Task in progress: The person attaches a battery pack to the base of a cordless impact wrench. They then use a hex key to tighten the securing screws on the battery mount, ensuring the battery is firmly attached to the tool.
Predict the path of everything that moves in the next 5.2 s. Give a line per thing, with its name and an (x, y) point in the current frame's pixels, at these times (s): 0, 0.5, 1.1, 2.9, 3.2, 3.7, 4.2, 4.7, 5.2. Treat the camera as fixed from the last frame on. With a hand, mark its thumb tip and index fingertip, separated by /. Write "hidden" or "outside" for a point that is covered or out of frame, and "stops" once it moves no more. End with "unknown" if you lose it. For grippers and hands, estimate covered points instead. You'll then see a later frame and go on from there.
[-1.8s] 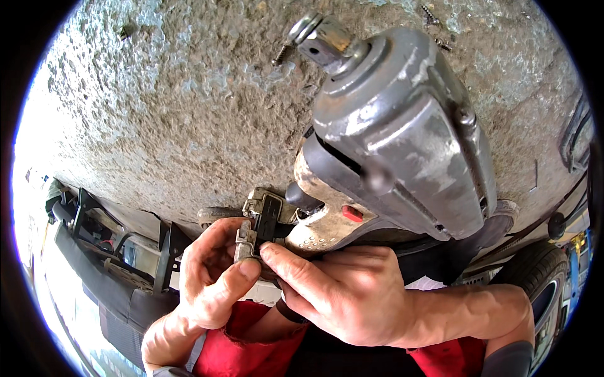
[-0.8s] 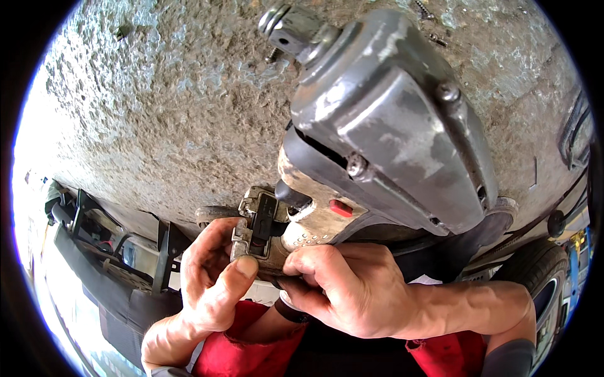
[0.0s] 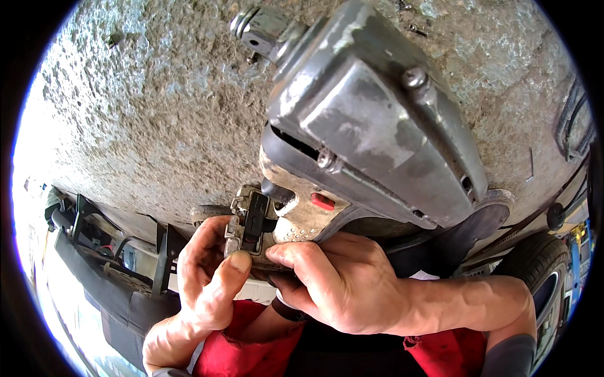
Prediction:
gray and beige cordless impact wrench: (335, 156) (335, 158) (333, 157) (331, 160) (338, 158) (356, 168) (378, 169) (360, 191) outside
left hand: (240, 255)/(244, 222) (240, 258)/(244, 222) (244, 263)/(244, 221) (242, 247)/(245, 215) (245, 236)/(253, 221) (247, 245)/(251, 219) (282, 255)/(252, 211) (294, 260)/(280, 216) outside
right hand: (284, 272)/(280, 251) (289, 283)/(274, 249) (276, 286)/(264, 240) (291, 274)/(274, 239) (294, 274)/(276, 241) (303, 275)/(279, 248) (313, 289)/(308, 260) (433, 252)/(485, 148) unknown

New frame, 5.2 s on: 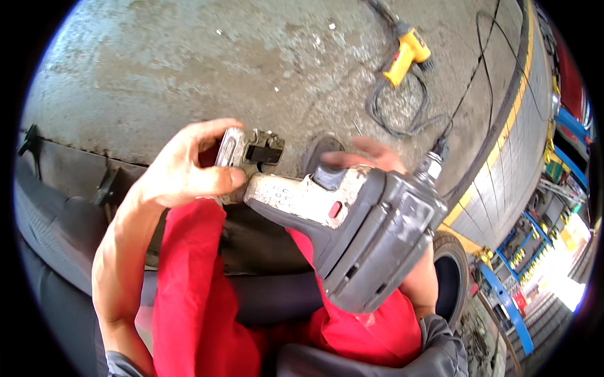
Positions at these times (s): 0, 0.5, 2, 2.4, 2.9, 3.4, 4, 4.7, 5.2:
gray and beige cordless impact wrench: (340, 221) (284, 201) (245, 195) (260, 212) (271, 228) (257, 220) (277, 231) (286, 224) (322, 209)
left hand: (237, 180)/(252, 147) (297, 99)/(304, 101) (321, 147)/(308, 85) (294, 104)/(298, 119) (301, 99)/(312, 141) (292, 96)/(308, 135) (291, 112)/(309, 145) (277, 142)/(305, 175) (309, 150)/(303, 140)
right hand: (441, 172)/(355, 154) (310, 220)/(283, 155) (299, 261)/(290, 166) (314, 231)/(316, 163) (320, 172)/(349, 119) (317, 177)/(331, 127) (337, 195)/(323, 160) (309, 167)/(315, 130) (320, 155)/(312, 132)

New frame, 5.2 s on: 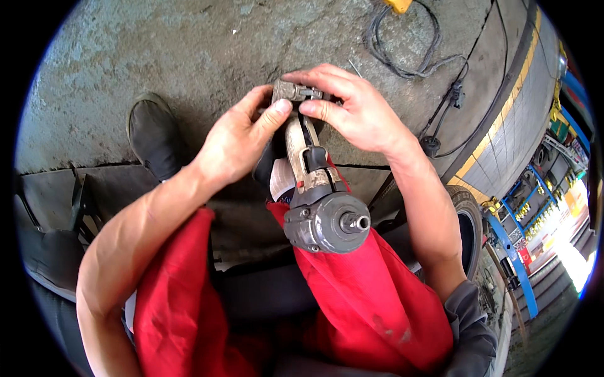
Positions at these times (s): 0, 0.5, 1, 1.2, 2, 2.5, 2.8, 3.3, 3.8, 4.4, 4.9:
gray and beige cordless impact wrench: (314, 184) (291, 154) (322, 140) (315, 153) (312, 157) (299, 166) (297, 166) (302, 163) (311, 163) (320, 156) (323, 158)
left hand: (287, 103)/(281, 91) (275, 92)/(268, 64) (286, 88)/(289, 62) (286, 93)/(289, 65) (281, 94)/(287, 69) (276, 102)/(281, 74) (274, 100)/(281, 72) (280, 101)/(284, 72) (282, 100)/(290, 67) (285, 97)/(291, 65) (290, 96)/(293, 67)
right hand: (302, 109)/(288, 79) (290, 92)/(276, 65) (297, 85)/(296, 68) (300, 97)/(305, 73) (307, 102)/(311, 81) (303, 102)/(308, 82) (302, 103)/(303, 82) (297, 93)/(317, 84) (302, 92)/(330, 83) (310, 92)/(328, 86) (304, 92)/(329, 84)

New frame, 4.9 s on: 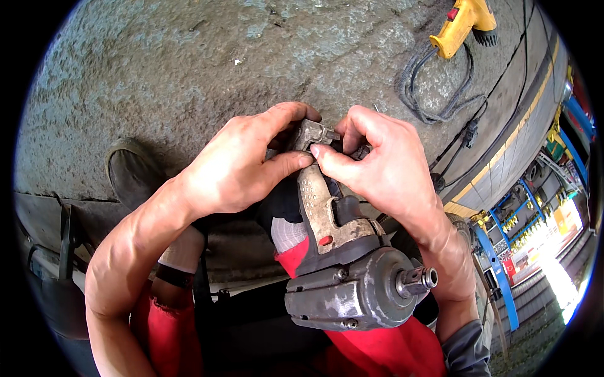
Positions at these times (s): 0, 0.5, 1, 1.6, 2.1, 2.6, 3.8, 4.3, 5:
gray and beige cordless impact wrench: (338, 240) (345, 239) (348, 236) (346, 234) (351, 234) (345, 232) (337, 241) (346, 238) (329, 246)
right hand: (322, 153)/(352, 146) (321, 154)/(342, 127) (322, 152)/(340, 126) (324, 149)/(343, 128) (322, 148)/(344, 127) (320, 149)/(343, 131) (325, 150)/(346, 127) (326, 149)/(347, 122) (332, 155)/(346, 127)

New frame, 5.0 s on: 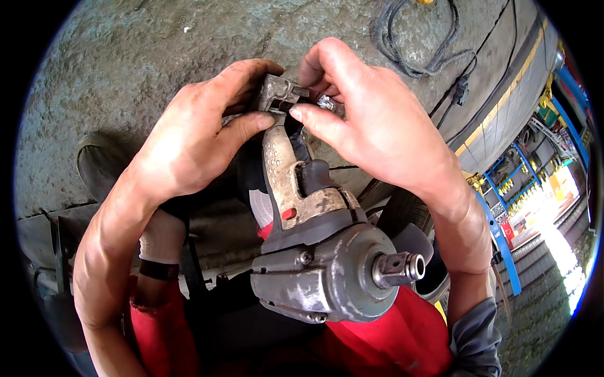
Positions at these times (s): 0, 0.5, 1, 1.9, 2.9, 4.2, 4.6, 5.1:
gray and beige cordless impact wrench: (310, 217) (300, 215) (306, 219) (325, 212) (377, 197) (345, 211) (318, 223) (322, 228)
left hand: (265, 119)/(271, 70) (250, 120)/(267, 69) (252, 121)/(269, 70) (253, 114)/(268, 69) (279, 111)/(282, 81) (267, 113)/(271, 80) (258, 117)/(267, 92) (257, 127)/(271, 92)
right hand: (301, 112)/(315, 78) (308, 121)/(316, 78) (309, 126)/(315, 85) (317, 117)/(311, 77) (333, 102)/(322, 65) (311, 113)/(305, 81) (302, 121)/(300, 80) (302, 127)/(298, 85)

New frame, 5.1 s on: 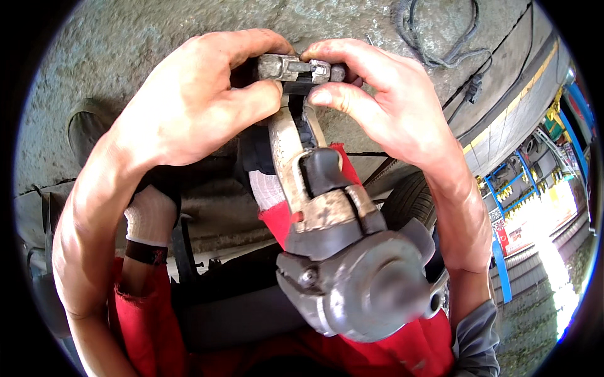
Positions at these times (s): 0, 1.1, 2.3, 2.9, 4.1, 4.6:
gray and beige cordless impact wrench: (327, 215) (335, 195) (320, 201) (257, 205) hidden (175, 360)
left hand: (263, 95)/(281, 62) (259, 94)/(276, 47) (266, 112)/(272, 52) (270, 100)/(276, 52) unknown
right hand: (314, 100)/(312, 54) (310, 86)/(311, 47) (315, 114)/(316, 83) (315, 136)/(315, 90) unknown

